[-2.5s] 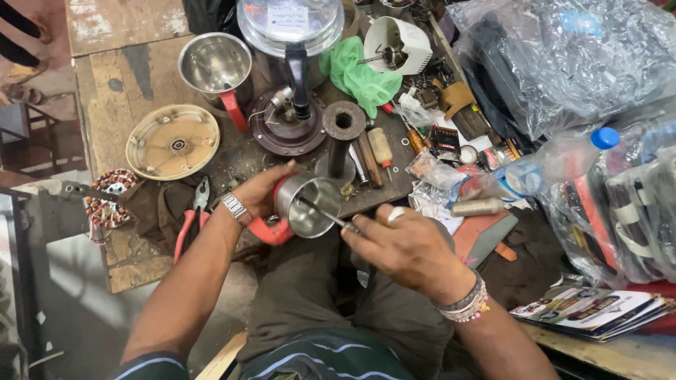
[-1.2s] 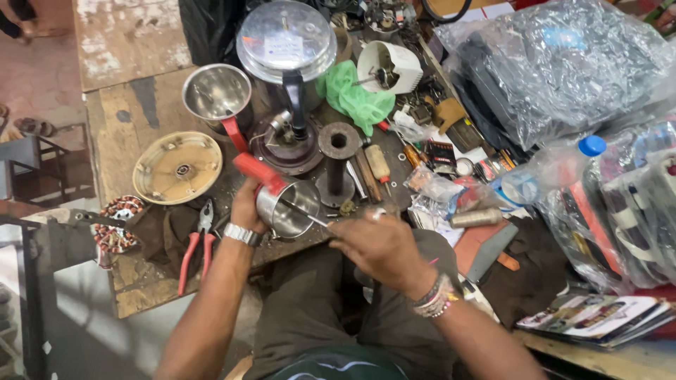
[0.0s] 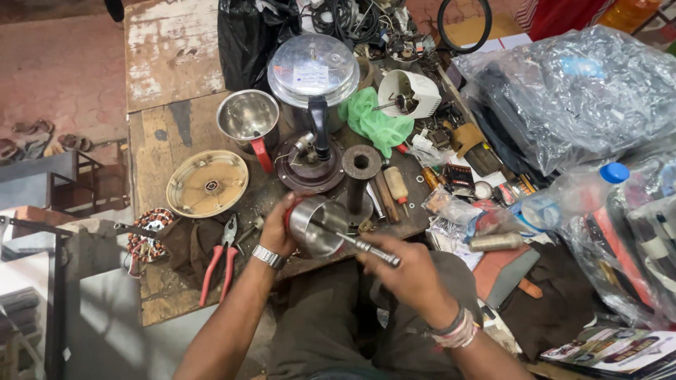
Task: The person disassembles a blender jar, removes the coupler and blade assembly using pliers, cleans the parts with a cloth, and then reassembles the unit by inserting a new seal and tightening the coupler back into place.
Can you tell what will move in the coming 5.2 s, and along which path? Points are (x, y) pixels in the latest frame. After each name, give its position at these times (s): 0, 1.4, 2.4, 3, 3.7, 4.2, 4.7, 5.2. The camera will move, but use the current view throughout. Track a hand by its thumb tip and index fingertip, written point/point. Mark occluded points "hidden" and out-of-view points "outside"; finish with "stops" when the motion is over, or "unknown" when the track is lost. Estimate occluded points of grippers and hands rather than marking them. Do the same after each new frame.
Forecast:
small steel blender jar with red base and handle: (316, 225) (325, 233) (311, 205) (313, 204) (313, 210) (313, 211) (306, 217) (303, 215)
metal T-handle socket wrench: (361, 245) (347, 251) (338, 206) (342, 203) (340, 211) (347, 212) (339, 232) (355, 246)
left hand: (290, 196)/(308, 196) (315, 189)/(328, 201) (282, 182)/(295, 179) (285, 182)/(296, 180) (286, 185)/(298, 185) (287, 186)/(299, 186) (281, 189)/(300, 190) (285, 188)/(295, 185)
right hand: (360, 255)/(360, 233) (380, 275)/(356, 260) (383, 245)/(380, 244) (378, 234)/(379, 240) (377, 234)/(366, 245) (362, 239)/(369, 209) (367, 254)/(345, 231) (364, 245)/(351, 246)

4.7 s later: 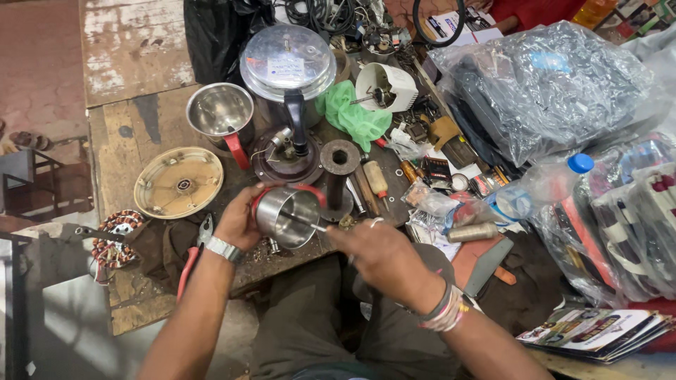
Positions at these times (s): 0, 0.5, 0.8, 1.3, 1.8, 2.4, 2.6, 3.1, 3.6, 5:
small steel blender jar with red base and handle: (286, 215) (283, 213) (293, 228) (280, 218) (288, 222) (296, 216) (300, 219) (297, 218) (298, 220) (306, 222)
metal T-handle socket wrench: (321, 229) (337, 243) (333, 238) (335, 253) (339, 257) (347, 250) (336, 235) (343, 247) (345, 250) (353, 244)
left hand: (259, 187)/(279, 188) (263, 186)/(273, 182) (280, 184)/(290, 196) (259, 186)/(278, 186) (272, 189)/(284, 190) (283, 190)/(294, 184) (286, 181)/(303, 187) (276, 185)/(294, 183) (282, 187)/(296, 188) (294, 218)/(308, 195)
right hand: (350, 251)/(327, 228) (347, 241)/(334, 243) (362, 256)/(343, 237) (336, 255)/(334, 234) (341, 251)/(334, 240) (350, 252)/(341, 235) (354, 259)/(341, 239) (347, 259)/(337, 234) (351, 262)/(341, 244) (362, 258)/(353, 233)

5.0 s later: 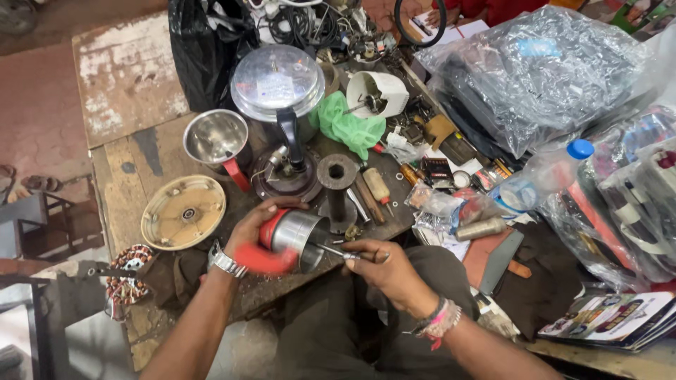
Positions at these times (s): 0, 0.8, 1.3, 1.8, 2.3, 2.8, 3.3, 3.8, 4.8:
small steel blender jar with red base and handle: (295, 237) (297, 249) (292, 231) (263, 241) (281, 243) (288, 239) (285, 230) (284, 243) (283, 237)
metal T-handle socket wrench: (343, 254) (328, 259) (335, 254) (305, 267) (306, 251) (318, 253) (326, 263) (311, 253) (322, 254)
left hand: (282, 236)/(295, 211) (279, 211)/(293, 220) (271, 209)/(290, 199) (243, 213)/(261, 207) (255, 202)/(265, 207) (264, 203)/(286, 216) (258, 205)/(273, 196) (263, 205)/(274, 208) (255, 213)/(273, 207)
right hand: (354, 267)/(342, 243) (347, 277)/(328, 259) (342, 263)/(331, 242) (314, 282)/(303, 261) (327, 271)/(312, 252) (336, 274)/(319, 256) (326, 264)/(320, 251) (331, 270)/(316, 249) (325, 256)/(318, 248)

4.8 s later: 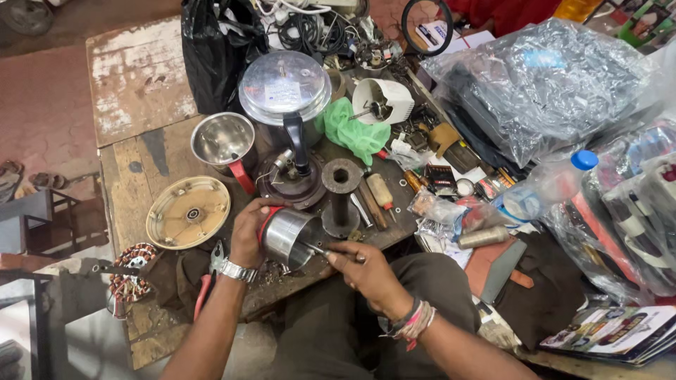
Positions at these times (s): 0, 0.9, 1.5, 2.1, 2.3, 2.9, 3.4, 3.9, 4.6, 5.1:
small steel blender jar with red base and handle: (289, 236) (292, 247) (288, 234) (287, 233) (286, 233) (295, 239) (293, 231) (289, 227) (281, 188) (285, 213)
metal T-handle socket wrench: (328, 254) (317, 259) (316, 243) (322, 249) (320, 248) (317, 250) (331, 254) (311, 242) (302, 195) (326, 231)
left hand: (263, 211)/(281, 206) (274, 205)/(286, 216) (268, 199)/(288, 206) (254, 206)/(272, 203) (250, 199)/(268, 195) (273, 199)/(288, 206) (266, 199)/(281, 196) (266, 191)/(277, 193) (254, 168)/(266, 164) (255, 181)/(270, 179)
right hand: (332, 257)/(325, 249) (346, 273)/(324, 250) (332, 269)/(324, 246) (331, 246)/(324, 253) (326, 248)/(319, 247) (334, 273)/(319, 247) (328, 260)/(326, 239) (334, 261)/(314, 240) (334, 235)/(344, 177) (325, 242)/(318, 218)

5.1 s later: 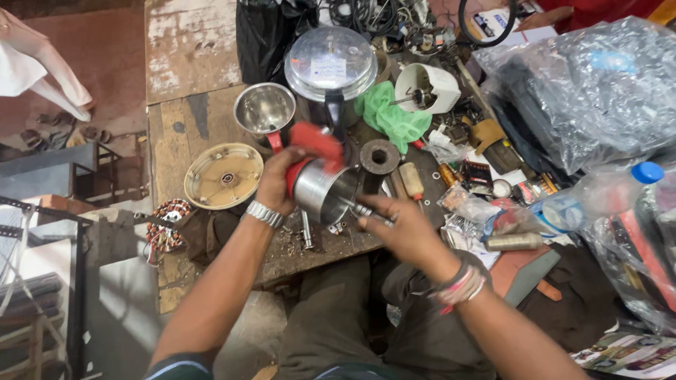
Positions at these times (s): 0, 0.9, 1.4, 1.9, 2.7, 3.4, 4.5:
small steel blender jar with red base and handle: (321, 189) (309, 222) (317, 201) (304, 198) (300, 218) (313, 201) (314, 211)
metal T-handle socket wrench: (362, 211) (346, 236) (350, 223) (346, 237) (340, 254) (348, 224) (345, 242)
left hand: (296, 153)/(310, 153) (292, 176)/(300, 183) (269, 210)/(286, 204) (275, 222)/(275, 194) (271, 209)/(295, 196) (289, 219)/(295, 202) (257, 191)/(281, 185)
right hand: (361, 222)/(355, 197) (358, 255)/(346, 235) (362, 249)/(352, 223) (344, 246)/(341, 225) (343, 267)/(339, 243) (355, 253)/(351, 223) (344, 256)/(348, 226)

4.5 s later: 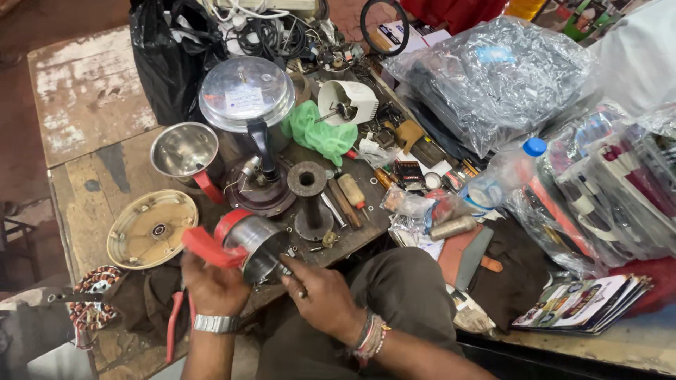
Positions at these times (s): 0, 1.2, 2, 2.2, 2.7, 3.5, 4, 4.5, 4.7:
small steel blender jar with red base and handle: (251, 245) (247, 244) (234, 215) (244, 225) (245, 251) (228, 254) (230, 251) (244, 239) (250, 250)
metal T-handle socket wrench: (285, 270) (278, 263) (267, 237) (278, 243) (285, 280) (263, 266) (275, 277) (280, 256) (271, 254)
left hand: (183, 239)/(212, 226) (206, 225)/(230, 212) (184, 203)/(208, 193) (197, 210)/(218, 198) (197, 245)/(233, 202) (187, 242)/(207, 231) (187, 245)/(220, 206) (201, 225)/(224, 215) (213, 224)/(229, 222)
right hand: (287, 284)/(285, 254) (286, 267)/(282, 257) (289, 247)/(273, 235) (278, 247)/(281, 229) (302, 260)/(278, 274) (282, 287)/(262, 260) (288, 277)/(262, 285) (282, 276)/(279, 248) (298, 278)/(288, 282)

